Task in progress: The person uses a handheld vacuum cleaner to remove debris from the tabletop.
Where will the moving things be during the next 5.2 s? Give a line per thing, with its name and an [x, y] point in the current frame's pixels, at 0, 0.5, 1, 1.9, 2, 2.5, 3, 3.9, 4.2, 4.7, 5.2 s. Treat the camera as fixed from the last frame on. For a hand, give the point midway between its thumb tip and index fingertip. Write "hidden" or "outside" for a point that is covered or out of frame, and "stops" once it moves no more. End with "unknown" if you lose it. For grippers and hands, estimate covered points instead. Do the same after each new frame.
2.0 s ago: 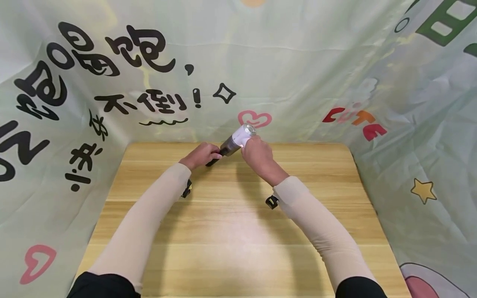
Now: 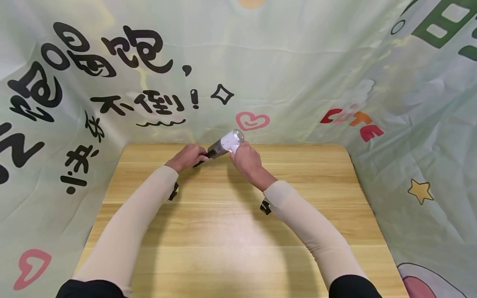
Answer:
white handheld vacuum cleaner: [224, 144] [221, 143] [217, 142] [208, 140] [208, 140] [205, 139] [203, 142] [202, 148] [201, 149] [199, 152] [199, 154]
left hand: [211, 159] [208, 159] [204, 158] [197, 156] [196, 155] [193, 155] [191, 158] [188, 165] [187, 168] [187, 171] [185, 176]
right hand: [241, 151] [238, 151] [233, 150] [225, 148] [225, 148] [221, 147] [220, 149] [219, 155] stops

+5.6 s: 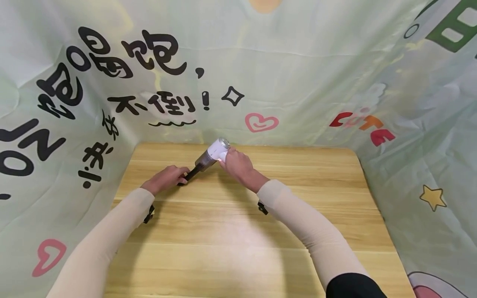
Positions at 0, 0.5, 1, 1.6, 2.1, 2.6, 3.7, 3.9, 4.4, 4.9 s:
white handheld vacuum cleaner: [210, 154] [210, 152] [212, 151] [215, 153] [216, 153] [214, 150] [211, 144] [213, 144] [218, 144] [223, 146]
left hand: [191, 180] [193, 180] [191, 181] [189, 178] [193, 179] [200, 171] [199, 165] [201, 164] [206, 165] [211, 166]
right hand: [229, 160] [230, 157] [232, 154] [234, 157] [234, 157] [234, 154] [231, 148] [233, 147] [239, 148] [244, 150]

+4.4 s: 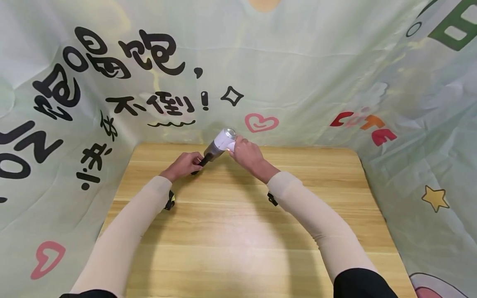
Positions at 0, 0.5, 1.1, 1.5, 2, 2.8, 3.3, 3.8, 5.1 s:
white handheld vacuum cleaner: [218, 145] [223, 146] [228, 150] [232, 153] [233, 154] [234, 144] [227, 135] [221, 140] [230, 156]
left hand: [206, 166] [210, 166] [214, 168] [214, 170] [215, 171] [217, 161] [215, 150] [210, 153] [213, 167]
right hand: [239, 148] [244, 150] [249, 155] [251, 158] [252, 162] [248, 152] [243, 140] [238, 147] [248, 166]

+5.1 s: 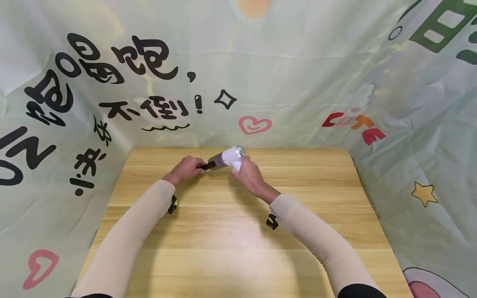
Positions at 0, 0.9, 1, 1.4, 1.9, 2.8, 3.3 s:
white handheld vacuum cleaner: [225, 158] [242, 178] [244, 180] [248, 180] [251, 177] [255, 171] [255, 169]
left hand: [208, 170] [218, 183] [219, 183] [222, 184] [225, 183] [231, 173] [231, 171]
right hand: [242, 168] [254, 191] [256, 193] [261, 194] [263, 190] [268, 184] [267, 181]

